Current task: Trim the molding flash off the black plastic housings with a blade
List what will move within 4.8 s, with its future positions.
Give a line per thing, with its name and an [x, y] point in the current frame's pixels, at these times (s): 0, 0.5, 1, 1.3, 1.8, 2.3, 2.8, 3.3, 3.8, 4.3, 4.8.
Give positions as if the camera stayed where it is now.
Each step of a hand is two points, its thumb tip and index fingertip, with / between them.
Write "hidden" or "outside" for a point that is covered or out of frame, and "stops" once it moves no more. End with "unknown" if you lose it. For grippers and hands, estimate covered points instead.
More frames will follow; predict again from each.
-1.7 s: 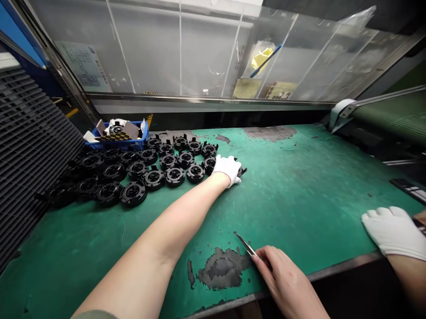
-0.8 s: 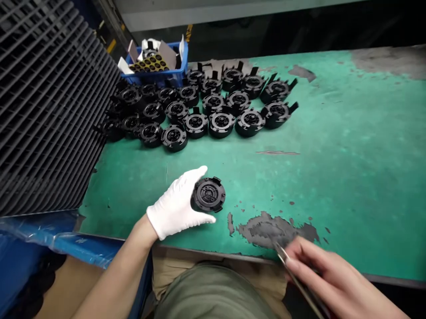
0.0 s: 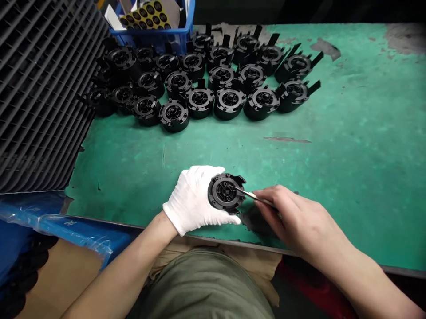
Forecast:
black round plastic housing: [226, 193] [226, 193] [226, 193] [225, 193] [224, 193] [220, 192] [221, 193] [221, 194] [218, 192] [215, 187] [216, 192]
metal scalpel blade: [256, 198] [245, 200] [245, 197] [244, 194] [242, 192] [249, 198] [239, 199] [239, 195] [235, 185] [242, 191] [238, 195]
left hand: [242, 224]/[223, 175] [245, 215]/[223, 183] [247, 213]/[226, 186] [244, 211]/[226, 186] [231, 205]/[216, 159] [217, 207]/[219, 167] [231, 217]/[222, 171] [230, 217]/[220, 168] [226, 217]/[220, 163] [232, 207]/[201, 165] [227, 219]/[216, 163]
right hand: [259, 204]/[254, 198] [257, 209]/[248, 201] [260, 205]/[249, 198] [262, 202]/[248, 196] [259, 199]/[246, 193] [262, 205]/[255, 196] [255, 205]/[245, 198] [259, 202]/[242, 194] [257, 189]/[240, 185] [257, 197]/[247, 188] [252, 200]/[243, 191]

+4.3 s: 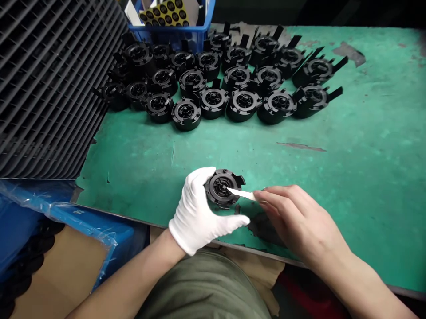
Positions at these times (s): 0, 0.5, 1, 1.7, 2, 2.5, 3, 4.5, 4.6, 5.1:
metal scalpel blade: [251, 196] [246, 199] [240, 199] [238, 195] [236, 196] [238, 185] [271, 190] [251, 200] [251, 200] [247, 197]
left hand: [240, 211]/[211, 167] [234, 223]/[226, 165] [238, 225]/[229, 169] [232, 224]/[225, 161] [231, 226]/[214, 164] [230, 216]/[208, 162] [216, 212]/[209, 169] [244, 227]/[226, 186] stops
right hand: [266, 203]/[257, 193] [261, 206]/[252, 196] [257, 205]/[244, 196] [258, 198]/[244, 192] [257, 198]/[242, 192] [257, 186]/[243, 182] [272, 196]/[266, 180] [269, 214]/[253, 194] [273, 215]/[254, 195] [282, 215]/[255, 196]

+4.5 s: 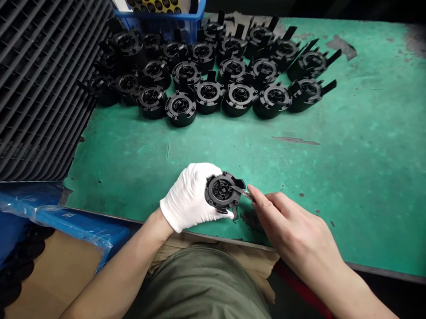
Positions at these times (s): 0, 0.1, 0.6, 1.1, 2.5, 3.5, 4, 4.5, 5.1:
metal scalpel blade: [249, 195] [249, 195] [245, 192] [250, 192] [246, 186] stops
left hand: [242, 222]/[223, 182] [243, 222]/[224, 182] [244, 223]/[226, 184] [241, 226]/[216, 198] [241, 223]/[225, 186] [243, 222]/[224, 191] stops
right hand: [266, 208]/[251, 189] [271, 209]/[252, 189] [280, 209]/[253, 190] [260, 205]/[254, 188] [281, 192]/[253, 181] [272, 199]/[253, 183] [280, 194]/[252, 182] [277, 189]/[251, 180] [279, 194]/[253, 182]

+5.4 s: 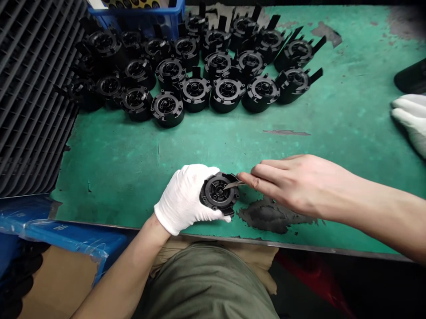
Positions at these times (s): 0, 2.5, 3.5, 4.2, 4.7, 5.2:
black round plastic housing: [220, 192] [219, 186] [224, 186] [224, 186] [225, 185] [221, 184]
metal scalpel blade: [240, 183] hidden [238, 191] [239, 190] [238, 193] [250, 204]
left hand: [238, 217]/[216, 191] [240, 210]/[220, 184] [237, 214]/[228, 172] [237, 215]/[228, 172] [235, 214]/[226, 169] [237, 224]/[208, 184]

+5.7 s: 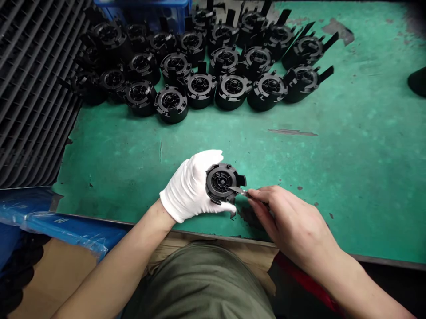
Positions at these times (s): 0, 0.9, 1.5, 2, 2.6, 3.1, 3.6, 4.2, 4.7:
left hand: [239, 220]/[223, 160] [242, 216]/[227, 164] [244, 215]/[229, 170] [245, 214]/[226, 176] [242, 215]/[226, 173] [242, 214]/[227, 172] [241, 219]/[223, 172] [242, 218]/[218, 172] [243, 217]/[219, 176]
right hand: [253, 202]/[253, 200] [255, 201]/[251, 202] [254, 206]/[253, 208] [255, 205]/[251, 208] [262, 193]/[258, 202] [262, 193]/[258, 200] [259, 200]/[255, 198] [249, 202]/[249, 201] [250, 202]/[252, 209]

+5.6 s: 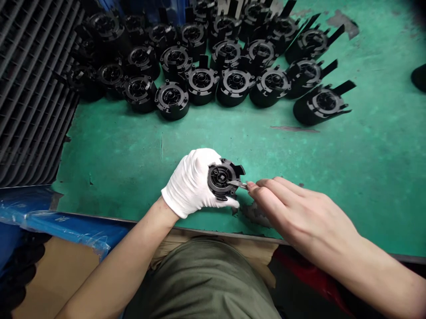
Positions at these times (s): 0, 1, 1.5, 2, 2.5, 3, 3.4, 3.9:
metal scalpel blade: [244, 185] [243, 179] [242, 180] [241, 178] [240, 190] [247, 186] [247, 185] [243, 194]
right hand: [259, 196]/[258, 199] [257, 186]/[258, 189] [263, 180]/[262, 191] [262, 176]/[261, 188] [256, 199]/[255, 206] [258, 193]/[260, 196] [263, 195]/[264, 201] [254, 207]/[258, 213]

